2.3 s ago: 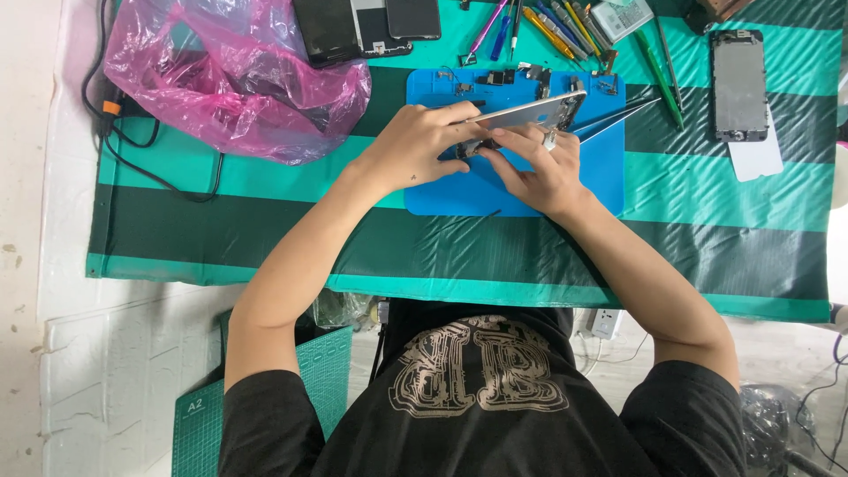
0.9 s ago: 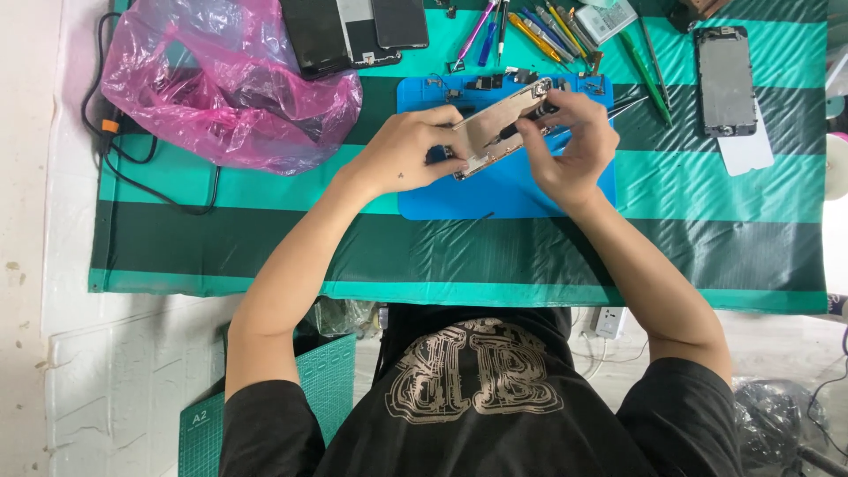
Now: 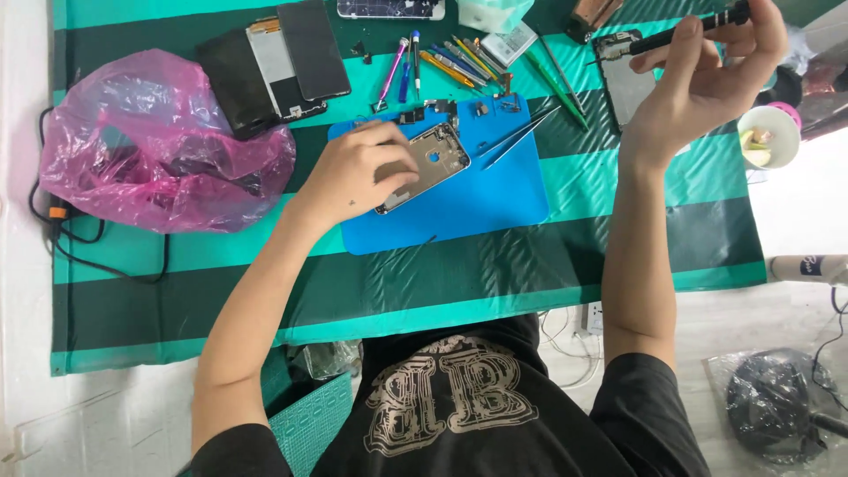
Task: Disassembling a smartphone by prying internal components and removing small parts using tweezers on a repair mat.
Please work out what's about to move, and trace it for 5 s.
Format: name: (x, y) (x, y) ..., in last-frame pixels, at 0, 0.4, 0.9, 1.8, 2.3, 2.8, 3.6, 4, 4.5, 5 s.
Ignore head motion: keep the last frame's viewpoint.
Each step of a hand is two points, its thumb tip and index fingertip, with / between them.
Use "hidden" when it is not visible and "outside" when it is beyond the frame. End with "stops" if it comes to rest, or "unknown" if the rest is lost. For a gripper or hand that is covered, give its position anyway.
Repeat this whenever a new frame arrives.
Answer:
gold phone back housing: (419, 168) (422, 172) (422, 172) (422, 172) (418, 166) (416, 148) (319, 95) (324, 110) (332, 119) (357, 125)
black precision screwdriver: (682, 33) (688, 33) (691, 37) (686, 37) (624, 45) (612, 47) (484, 99) (452, 140) (449, 143) (470, 128)
left hand: (415, 176)/(412, 174) (499, 110)/(495, 108) (516, 106)/(518, 101) (422, 110)/(441, 113) (388, 216)/(391, 145) (378, 149)/(388, 127) (388, 162)/(329, 82) (393, 183)/(322, 91) (384, 172)/(345, 95) (401, 184)/(378, 115)
right hand: (703, 23)/(746, 6) (712, 18)/(759, 2) (713, 20)/(762, 3) (704, 21)/(749, 4) (639, 22)/outside (625, 23)/outside (499, 100)/(492, 100) (461, 142)/(434, 120) (451, 138)/(439, 130) (453, 131)/(449, 128)

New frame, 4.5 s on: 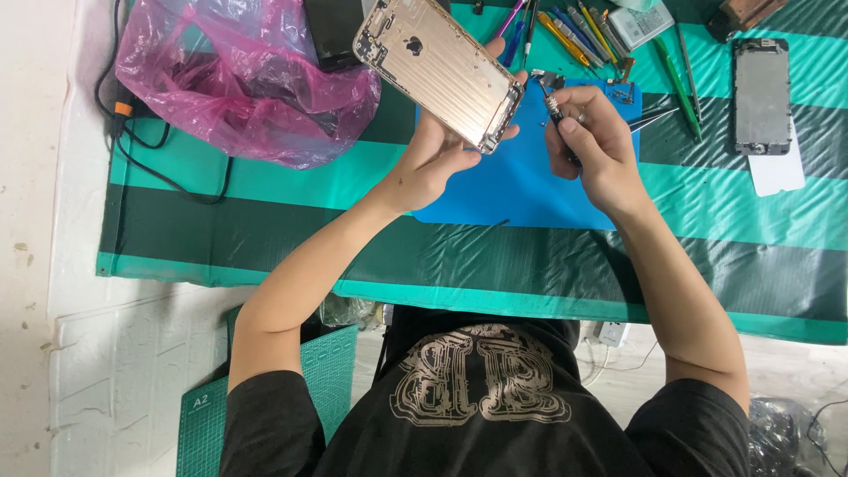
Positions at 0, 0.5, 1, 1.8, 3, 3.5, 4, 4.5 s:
gold phone back housing: (439, 70) (460, 82) (473, 96) (482, 111) (475, 80) (477, 86) (478, 83) (483, 81)
black precision screwdriver: (560, 125) (588, 113) (595, 117) (599, 121) (602, 127) stops
left hand: (489, 143)/(477, 46) (503, 160)/(497, 76) (509, 174)/(527, 135) (508, 152)/(537, 123) (502, 158)/(505, 93) (502, 160)/(506, 95) (506, 170)/(505, 91) (502, 165)/(512, 107)
right hand: (565, 119)/(552, 108) (569, 112)/(562, 108) (551, 121)/(558, 110) (556, 119)/(568, 108) (556, 127)/(568, 116) stops

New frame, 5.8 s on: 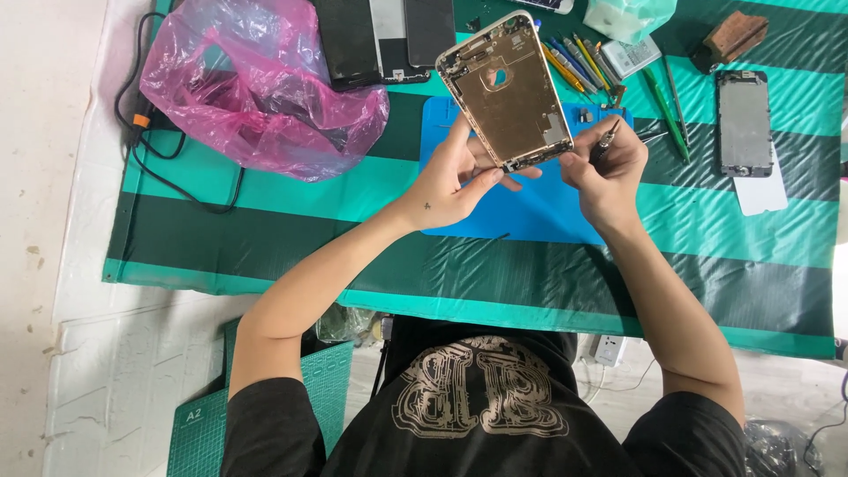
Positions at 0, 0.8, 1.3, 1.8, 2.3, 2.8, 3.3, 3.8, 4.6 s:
gold phone back housing: (506, 93) (523, 81) (523, 79) (524, 84) (491, 210) (526, 92) (526, 93) (528, 95) (519, 112)
black precision screwdriver: (603, 143) (599, 140) (597, 140) (581, 158) (576, 164) (561, 162) (566, 158) (556, 173) (565, 150)
left hand: (504, 168)/(489, 85) (503, 160)/(485, 81) (501, 158)/(485, 79) (496, 146)/(461, 68) (513, 179)/(490, 93) (501, 150)/(468, 81) (497, 147)/(496, 99) (501, 158)/(498, 105) (501, 154)/(503, 117)
right hand: (558, 151)/(573, 145) (562, 150)/(577, 149) (561, 151)/(575, 149) (540, 161)/(566, 180) (538, 157)/(535, 156) (523, 165)/(553, 184) (530, 160)/(558, 180) (523, 173)/(550, 190) (535, 160)/(533, 176)

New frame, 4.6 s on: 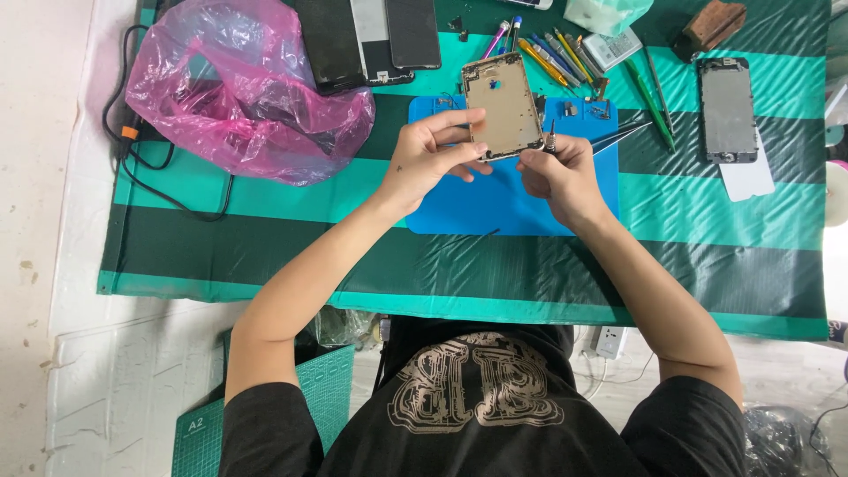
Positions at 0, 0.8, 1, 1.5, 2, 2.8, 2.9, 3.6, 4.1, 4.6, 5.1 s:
gold phone back housing: (502, 107) (437, 58) (437, 59) (438, 59) (426, 96) (460, 154) stops
black precision screwdriver: (550, 143) (506, 172) (510, 171) (516, 171) (532, 166) (640, 109) (635, 108) (630, 112) (630, 110) (647, 112) (628, 119)
left hand: (485, 149)/(486, 113) (458, 120)/(426, 78) (461, 122)/(428, 80) (464, 125)/(422, 73) (476, 138)/(437, 84) (510, 184)/(491, 125) (510, 183)/(490, 125) (511, 184)/(481, 122) stops
right hand: (521, 155)/(520, 170) (501, 174)/(494, 164) (499, 177)/(496, 162) (498, 172)/(505, 157) (508, 169)/(517, 164) (626, 106)/(624, 104) (622, 109)/(620, 105) (615, 113)/(615, 110) (617, 112)/(621, 107) (627, 114)/(626, 99) (608, 119)/(609, 108)

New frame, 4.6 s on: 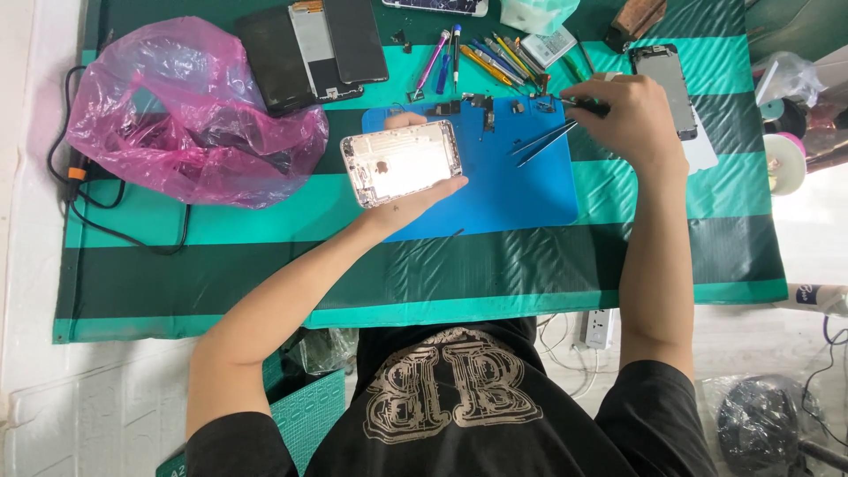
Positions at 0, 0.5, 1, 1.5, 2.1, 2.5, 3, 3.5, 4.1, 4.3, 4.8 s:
gold phone back housing: (401, 163) (405, 163) (406, 164) (416, 164) (444, 167) (452, 182) (449, 190) stops
black precision screwdriver: (588, 105) (573, 113) (568, 112) (566, 109) (564, 108) (551, 122) (516, 154) (501, 166) (500, 170) stops
left hand: (464, 178)/(424, 126) (464, 180)/(429, 129) (465, 182)/(430, 132) (470, 197)/(446, 146) (430, 142)/(444, 136) (447, 186)/(440, 166) (457, 172)/(458, 159) (461, 172)/(461, 169) (456, 172)/(456, 172) stops
right hand: (570, 108)/(567, 94) (554, 115)/(554, 105) (550, 115)/(549, 104) (543, 111)/(543, 100) (541, 112)/(540, 98) (524, 121)/(519, 111) (489, 157)/(481, 147) (475, 171)/(466, 162) (474, 178)/(469, 170) stops

